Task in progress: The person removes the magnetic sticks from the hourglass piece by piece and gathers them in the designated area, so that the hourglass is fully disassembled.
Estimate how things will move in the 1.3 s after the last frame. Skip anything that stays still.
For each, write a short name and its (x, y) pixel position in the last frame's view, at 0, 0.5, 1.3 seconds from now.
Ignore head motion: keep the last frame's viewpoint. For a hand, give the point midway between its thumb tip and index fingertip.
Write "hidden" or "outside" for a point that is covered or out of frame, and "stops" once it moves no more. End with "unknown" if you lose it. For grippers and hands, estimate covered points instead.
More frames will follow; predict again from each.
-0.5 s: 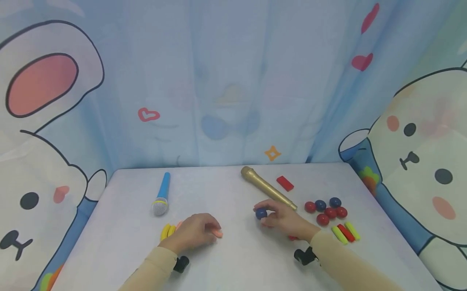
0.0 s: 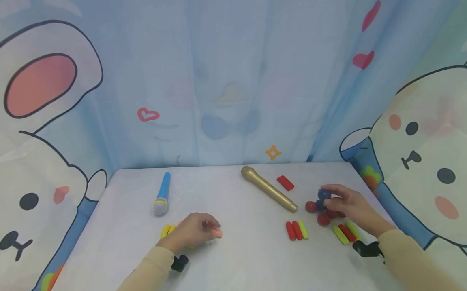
dark blue magnetic ball: (324, 195) (357, 209) hidden
right hand: (332, 193) (364, 205) unknown

